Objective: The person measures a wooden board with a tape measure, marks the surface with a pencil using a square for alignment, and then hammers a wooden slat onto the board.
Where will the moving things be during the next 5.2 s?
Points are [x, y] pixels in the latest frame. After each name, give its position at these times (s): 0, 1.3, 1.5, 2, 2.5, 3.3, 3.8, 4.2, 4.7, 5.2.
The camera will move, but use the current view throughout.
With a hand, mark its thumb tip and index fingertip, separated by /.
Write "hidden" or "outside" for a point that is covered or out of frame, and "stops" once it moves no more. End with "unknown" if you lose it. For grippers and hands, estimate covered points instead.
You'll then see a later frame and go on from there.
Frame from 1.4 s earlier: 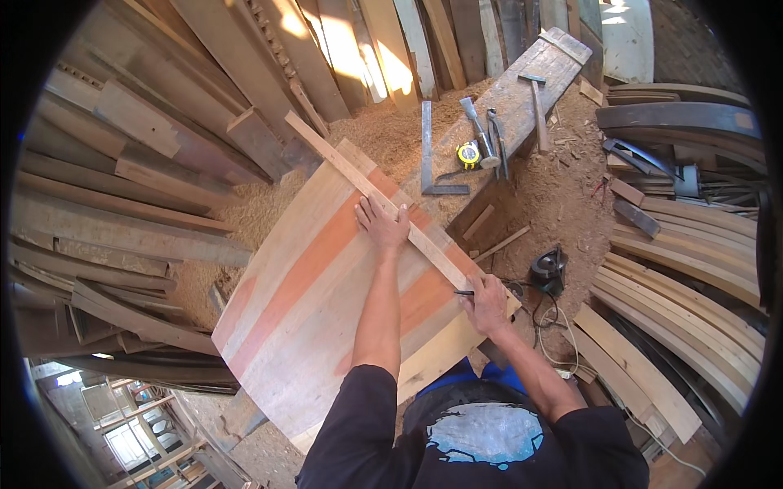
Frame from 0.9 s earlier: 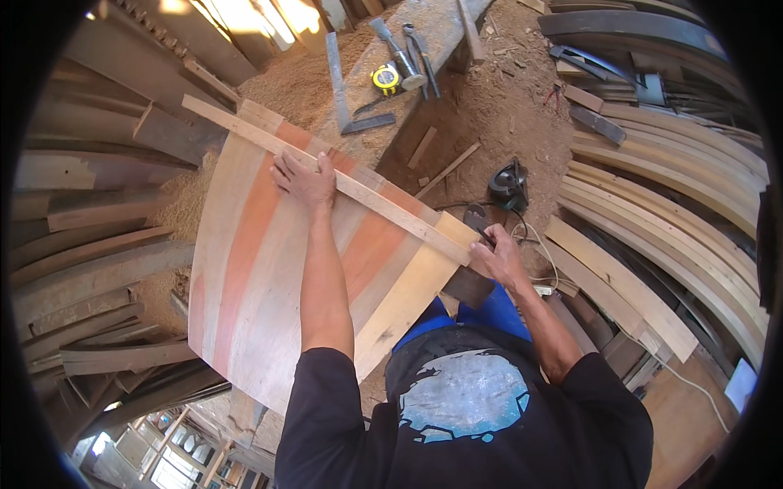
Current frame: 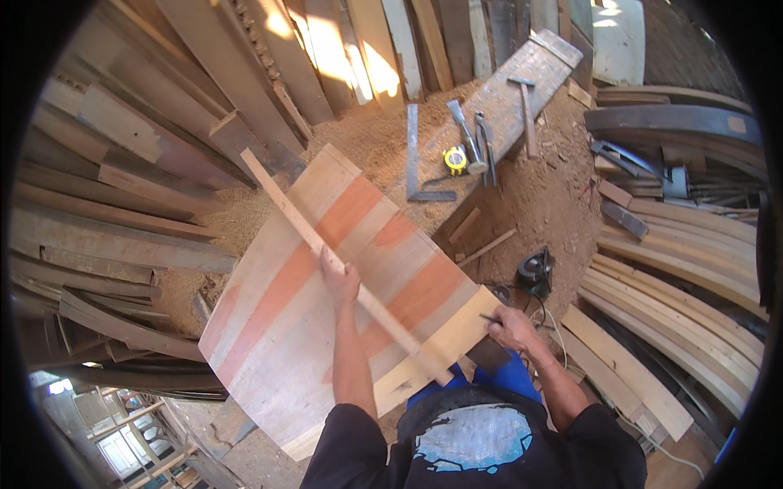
long thin wooden slat: [335, 264] [271, 330] stops
yellow tape measure: [455, 159] [455, 159] [452, 176] [458, 183] [389, 227] [373, 131] [369, 132] [373, 130] [375, 126] [380, 121]
black pencil: [491, 319] [433, 189] [435, 186] [463, 211] [377, 218] [371, 127] [367, 128] [371, 125] [373, 122] [378, 117]
left hand: [346, 265]/[321, 246] [294, 217]/[275, 209] [292, 212]/[280, 208] [333, 224]/[316, 213] [382, 234]/[376, 230] [287, 231]/[285, 230] [289, 227]/[288, 225] [291, 224]/[289, 223] [294, 221]/[292, 220] [296, 217]/[294, 215]
right hand: [488, 326]/[496, 323] [443, 193]/[447, 166] [448, 190]/[464, 159] [465, 179]/[448, 177] [382, 237]/[385, 216] [372, 137]/[374, 122] [368, 139]/[373, 126] [372, 138]/[375, 121] [375, 133]/[378, 118] [378, 130]/[383, 112]

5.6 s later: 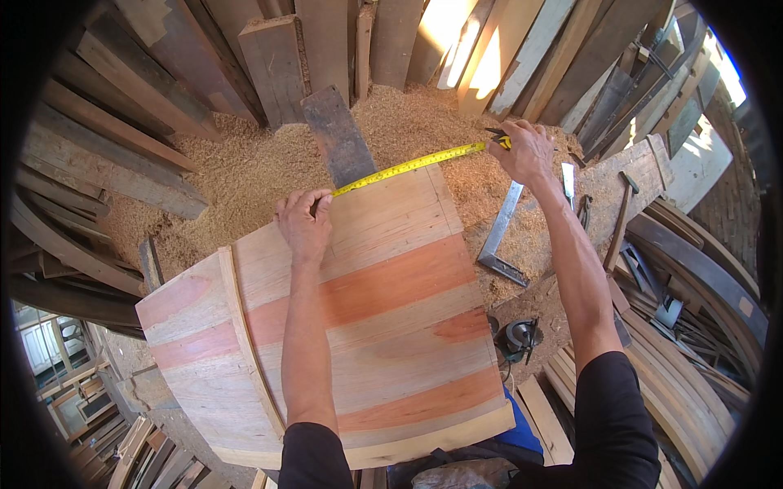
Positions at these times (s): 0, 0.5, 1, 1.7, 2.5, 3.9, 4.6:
yellow tape measure: [503, 143] [503, 142] [504, 141] [503, 141] [500, 139] [447, 158] [441, 165]
black pencil: [497, 131] [497, 130] [497, 129] [497, 129] [494, 128] [435, 147] [422, 192]
right hand: [491, 146]/[502, 129] [493, 146]/[504, 128] [494, 145]/[504, 129] [493, 146]/[503, 128] [486, 147]/[498, 132] [435, 151]/[435, 138] [391, 187]/[393, 182]

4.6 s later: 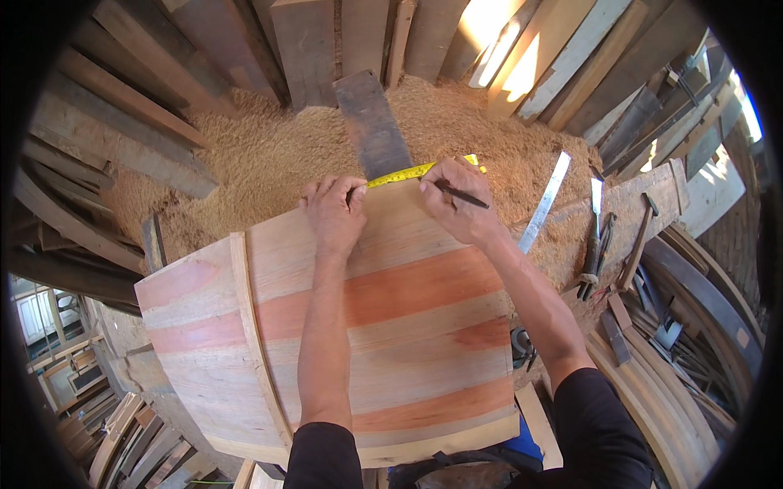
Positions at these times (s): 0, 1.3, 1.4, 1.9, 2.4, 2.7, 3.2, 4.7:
yellow tape measure: [477, 166] [497, 162] [494, 165] [472, 160] [497, 166] [470, 159] [471, 161] [574, 468]
black pencil: [460, 193] [452, 193] [452, 193] [452, 192] [452, 188] [508, 193] hidden [550, 421]
left hand: [360, 189]/[359, 187] [362, 188]/[363, 189] [362, 187]/[363, 188] [362, 189]/[362, 188] [362, 189]/[362, 188] [361, 189]/[360, 189] [355, 191]/[354, 189] outside
right hand: [428, 184]/[431, 179] [423, 192]/[422, 184] [424, 189]/[423, 183] [422, 188]/[423, 185] [422, 185]/[423, 184] [495, 168]/[502, 145] [470, 175]/[462, 160] [525, 422]/[540, 400]

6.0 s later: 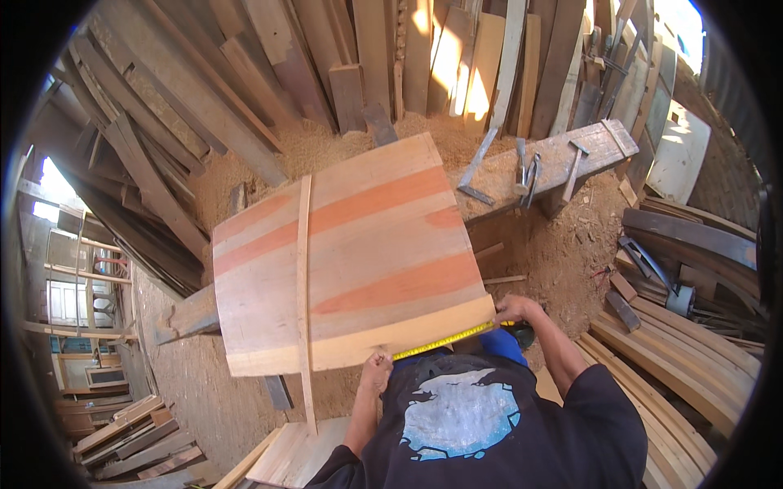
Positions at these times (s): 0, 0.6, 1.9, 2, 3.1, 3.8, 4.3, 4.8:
yellow tape measure: [505, 322] [501, 308] [520, 255] [496, 263] [489, 262] [501, 247] [488, 263] [498, 243]
black pencil: hidden hidden [510, 249] [505, 246] [500, 268] stops
left hand: [390, 355]/[389, 356] [386, 347]/[386, 348] [415, 292]/[412, 291] stops
right hand: [495, 325]/[499, 316] [493, 312]/[497, 305] [509, 257]/[507, 254] [496, 250]/[496, 245] [489, 266]/[491, 257] stops

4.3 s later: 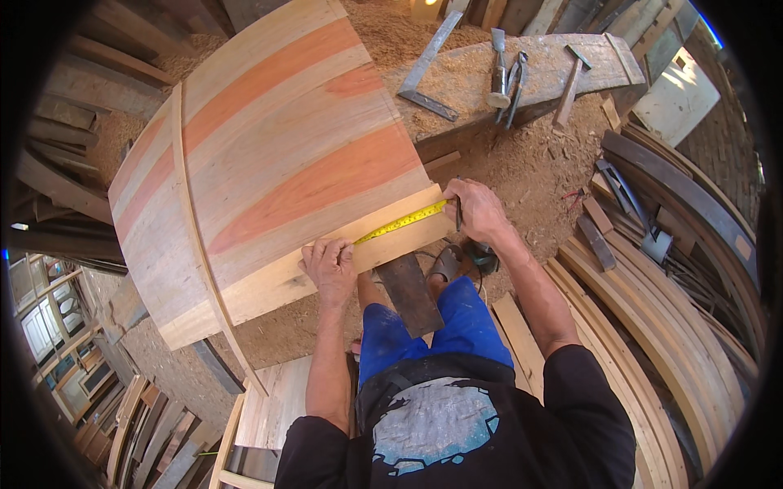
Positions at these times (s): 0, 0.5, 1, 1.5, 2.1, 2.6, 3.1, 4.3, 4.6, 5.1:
yellow tape measure: [447, 203] [461, 176] [448, 201] [456, 184] [448, 204] [455, 188] [439, 214] [448, 219] stops
black pencil: [459, 211] [460, 211] [464, 211] [438, 250] [430, 251] [450, 250] [460, 215] [468, 225] [467, 225] [433, 255]
right hand: [449, 209]/[454, 197] [448, 208]/[453, 196] [448, 211]/[452, 199] [417, 242]/[414, 232] [403, 242]/[404, 237] [410, 238]/[410, 230] [443, 209]/[453, 197] [453, 221]/[454, 210] [453, 220]/[453, 209] [423, 255]/[418, 240]

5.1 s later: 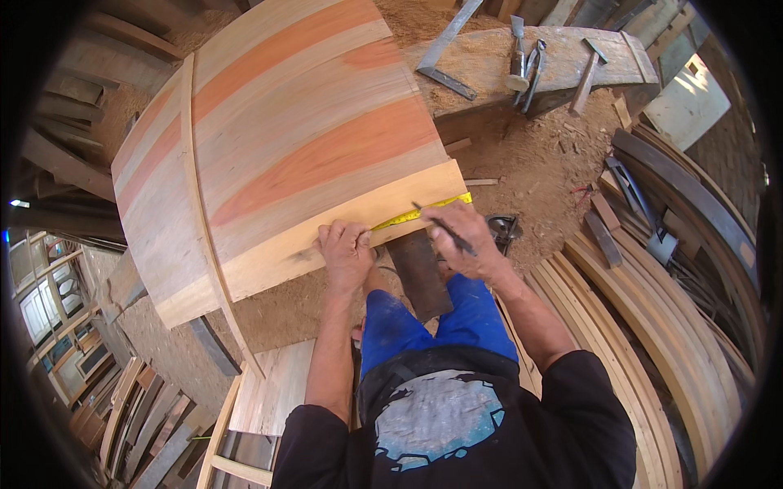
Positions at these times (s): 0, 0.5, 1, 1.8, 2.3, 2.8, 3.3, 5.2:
yellow tape measure: [466, 198] [474, 183] [469, 196] [467, 171] [465, 198] [466, 178] [475, 191] [288, 194]
black pencil: [448, 232] [448, 244] [444, 243] [450, 238] [477, 195] [465, 188] [477, 219] [474, 60]
metal try square: [437, 50] [437, 50] [437, 50] [437, 50] [437, 50] [437, 50] [437, 50] [469, 19]
left hand: [367, 235]/[366, 231] [369, 234]/[369, 230] [370, 233]/[368, 230] [371, 234]/[369, 231] [365, 236]/[366, 234] [361, 238]/[363, 234] [352, 204]/[349, 202] [353, 250]/[346, 217]
right hand: [437, 232]/[433, 216] [423, 234]/[424, 230] [420, 233]/[422, 227] [424, 229]/[423, 224] [478, 197]/[475, 163] [465, 196]/[459, 175] [475, 208]/[469, 196] [465, 65]/[481, 56]

